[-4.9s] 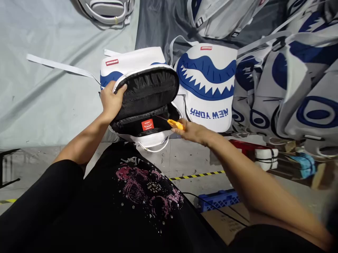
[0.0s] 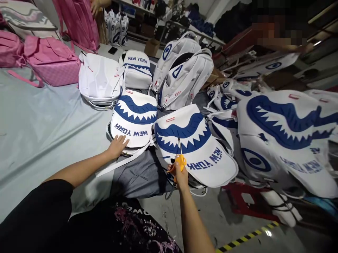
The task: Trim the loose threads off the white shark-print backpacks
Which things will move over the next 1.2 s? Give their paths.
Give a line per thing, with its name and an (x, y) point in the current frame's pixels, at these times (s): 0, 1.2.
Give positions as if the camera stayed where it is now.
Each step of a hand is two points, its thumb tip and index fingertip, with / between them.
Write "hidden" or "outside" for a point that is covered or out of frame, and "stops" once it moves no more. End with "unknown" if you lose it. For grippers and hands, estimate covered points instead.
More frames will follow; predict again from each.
orange-handled thread trimming tool: (180, 160) (144, 163)
white shark-print backpack: (133, 121) (83, 161)
left hand: (121, 151)/(128, 141) (29, 218)/(21, 218)
right hand: (176, 162)/(174, 162) (147, 170)/(143, 164)

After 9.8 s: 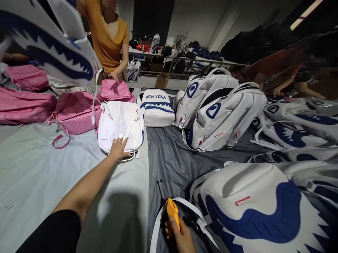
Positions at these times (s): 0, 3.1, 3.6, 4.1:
orange-handled thread trimming tool: (172, 211) hidden hidden outside
white shark-print backpack: (121, 128) outside stops
white shark-print backpack: (157, 108) outside outside outside
left hand: (130, 154)/(127, 139) (59, 231)/(67, 234) unknown

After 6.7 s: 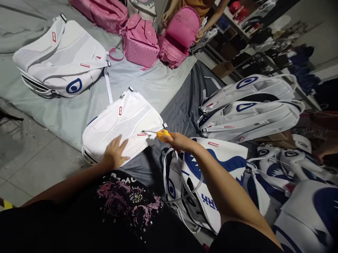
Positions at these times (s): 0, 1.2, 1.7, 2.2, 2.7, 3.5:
orange-handled thread trimming tool: (162, 134) (163, 160) (131, 178) (123, 171) (135, 164) (129, 189)
white shark-print backpack: (123, 129) (131, 127) (130, 128) (130, 127) (134, 127) (133, 126)
left hand: (125, 153)/(125, 138) (139, 156)/(141, 146) (99, 126)/(104, 132) (111, 128)/(119, 135) (114, 127)/(122, 132) (115, 123)/(124, 128)
right hand: (166, 132)/(168, 136) (165, 164)/(165, 165) (126, 186)/(129, 187) (122, 175)/(127, 174) (132, 167)/(135, 169) (122, 192)/(123, 191)

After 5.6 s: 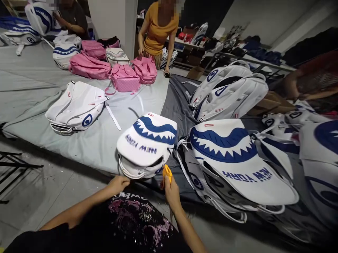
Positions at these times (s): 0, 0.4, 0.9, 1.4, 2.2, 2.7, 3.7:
orange-handled thread trimming tool: (166, 172) (169, 187) (174, 185) (138, 153) (145, 187) (157, 167) (154, 167)
white shark-print backpack: (148, 143) (149, 149) (157, 150) (150, 139) (143, 137) (152, 137) (154, 136)
left hand: (129, 174)/(131, 174) (135, 155)/(141, 152) (161, 141)/(160, 143) (154, 134)/(154, 134) (151, 125)/(145, 130) (155, 126)/(149, 130) (161, 126)/(154, 126)
right hand: (165, 175)/(162, 175) (172, 191)/(167, 187) (174, 188)/(171, 186) (137, 161)/(140, 163) (148, 180)/(149, 187) (152, 166)/(155, 168) (154, 167)/(151, 173)

